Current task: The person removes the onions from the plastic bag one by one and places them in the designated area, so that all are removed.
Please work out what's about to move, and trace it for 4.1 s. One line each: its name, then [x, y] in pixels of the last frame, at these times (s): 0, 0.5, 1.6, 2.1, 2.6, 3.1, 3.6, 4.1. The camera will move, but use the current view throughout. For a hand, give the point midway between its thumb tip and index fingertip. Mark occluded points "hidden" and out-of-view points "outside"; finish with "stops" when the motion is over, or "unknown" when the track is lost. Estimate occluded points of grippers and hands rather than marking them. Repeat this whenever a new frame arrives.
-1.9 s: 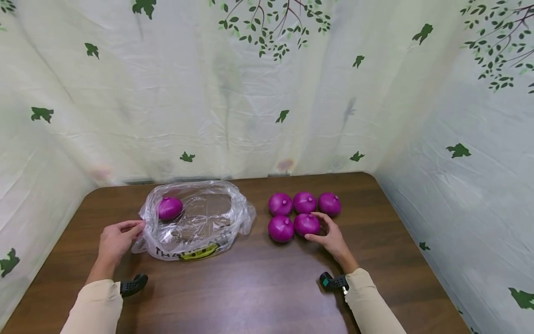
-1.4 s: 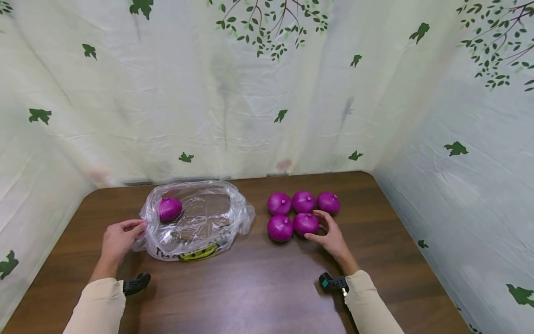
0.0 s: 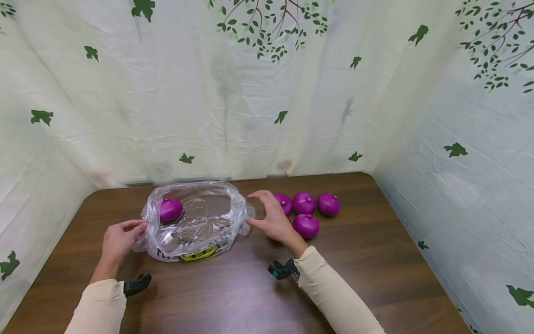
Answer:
right hand: [240, 208] [218, 205] [193, 203] [180, 205] [171, 205] [163, 205] [160, 207] [159, 210]

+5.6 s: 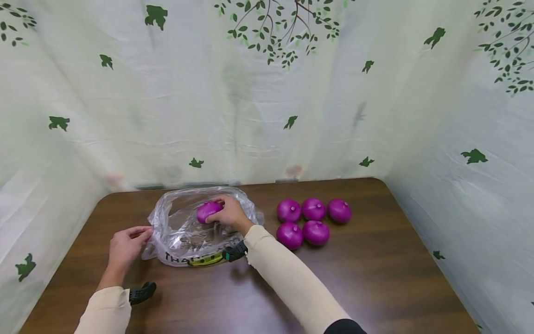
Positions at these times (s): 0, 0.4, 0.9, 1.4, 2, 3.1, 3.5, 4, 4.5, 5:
purple onion: [209, 212] [215, 213] [223, 210] [235, 207] [252, 210] [286, 214] [297, 217] [313, 223] [333, 226] [342, 227]
right hand: [202, 211] [208, 211] [215, 208] [228, 205] [245, 209] [279, 212] [292, 215] [308, 221] [328, 224] [337, 228]

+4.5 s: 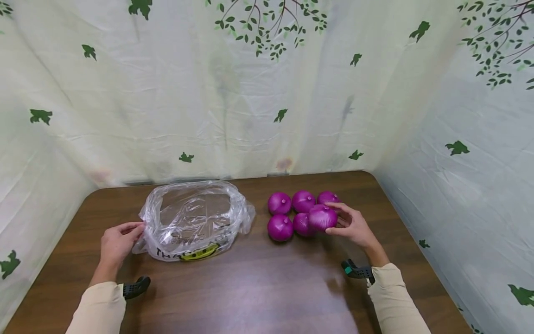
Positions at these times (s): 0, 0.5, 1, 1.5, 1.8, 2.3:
purple onion: [322, 218] [331, 219] stops
right hand: [317, 217] [326, 220] stops

